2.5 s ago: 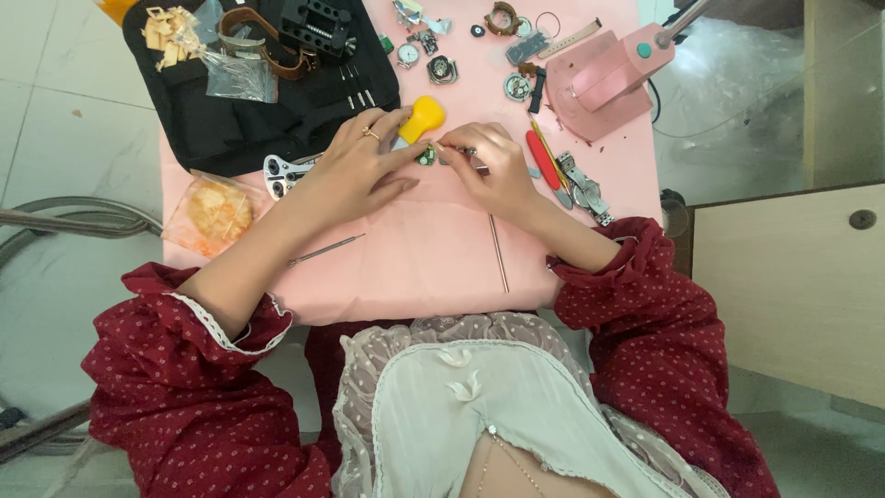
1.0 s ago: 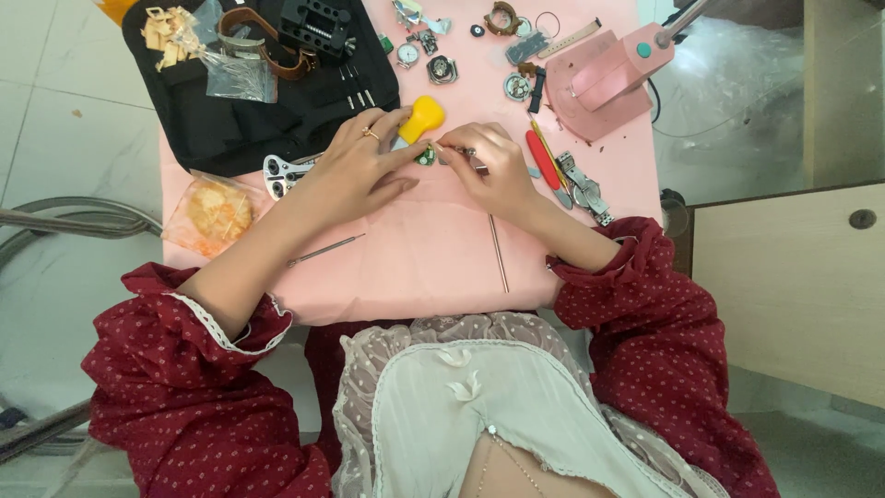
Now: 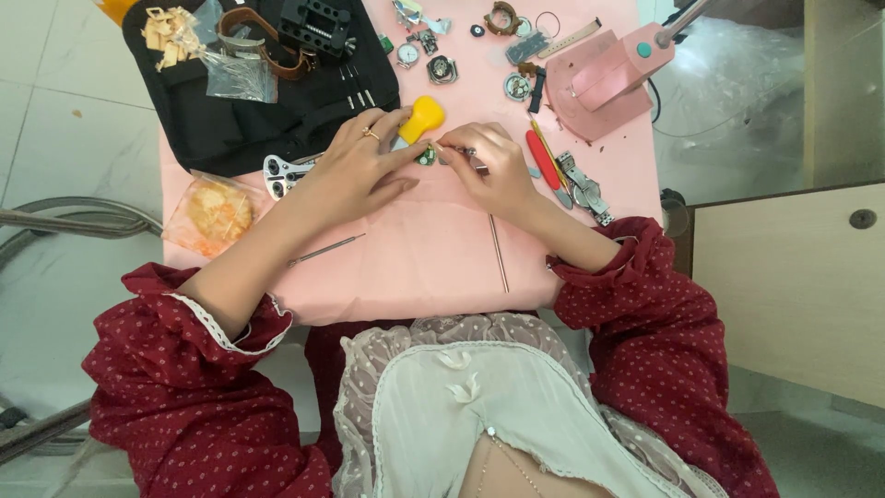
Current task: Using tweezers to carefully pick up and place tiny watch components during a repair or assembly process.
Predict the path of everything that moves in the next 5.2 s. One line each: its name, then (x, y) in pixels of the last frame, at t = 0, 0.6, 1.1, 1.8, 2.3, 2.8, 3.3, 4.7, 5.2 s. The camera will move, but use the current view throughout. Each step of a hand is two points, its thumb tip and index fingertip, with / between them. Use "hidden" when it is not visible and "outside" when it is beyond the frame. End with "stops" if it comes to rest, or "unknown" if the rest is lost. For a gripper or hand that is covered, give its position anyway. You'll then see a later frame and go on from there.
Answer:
right hand: (439, 147)/(438, 145) (439, 147)/(438, 144) (440, 148)/(439, 146) (439, 148)/(439, 145) (440, 147)/(438, 143) (452, 137)/(453, 134) (449, 141)/(451, 141) stops

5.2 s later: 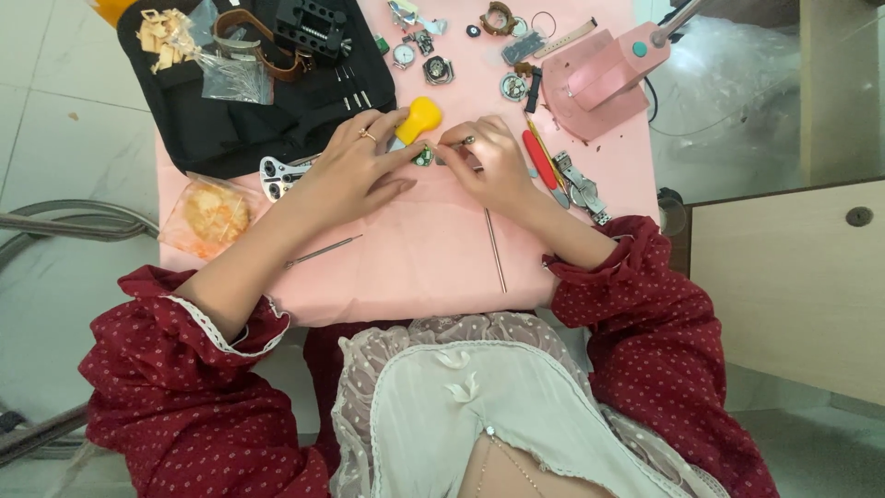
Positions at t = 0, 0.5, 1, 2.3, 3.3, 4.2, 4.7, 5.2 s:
right hand: (436, 144)/(442, 144) (438, 144)/(441, 129) (432, 154)/(443, 132) (436, 145)/(448, 142) (439, 136)/(437, 126) (439, 141)/(441, 139) (433, 136)/(449, 140) (433, 143)/(443, 146)

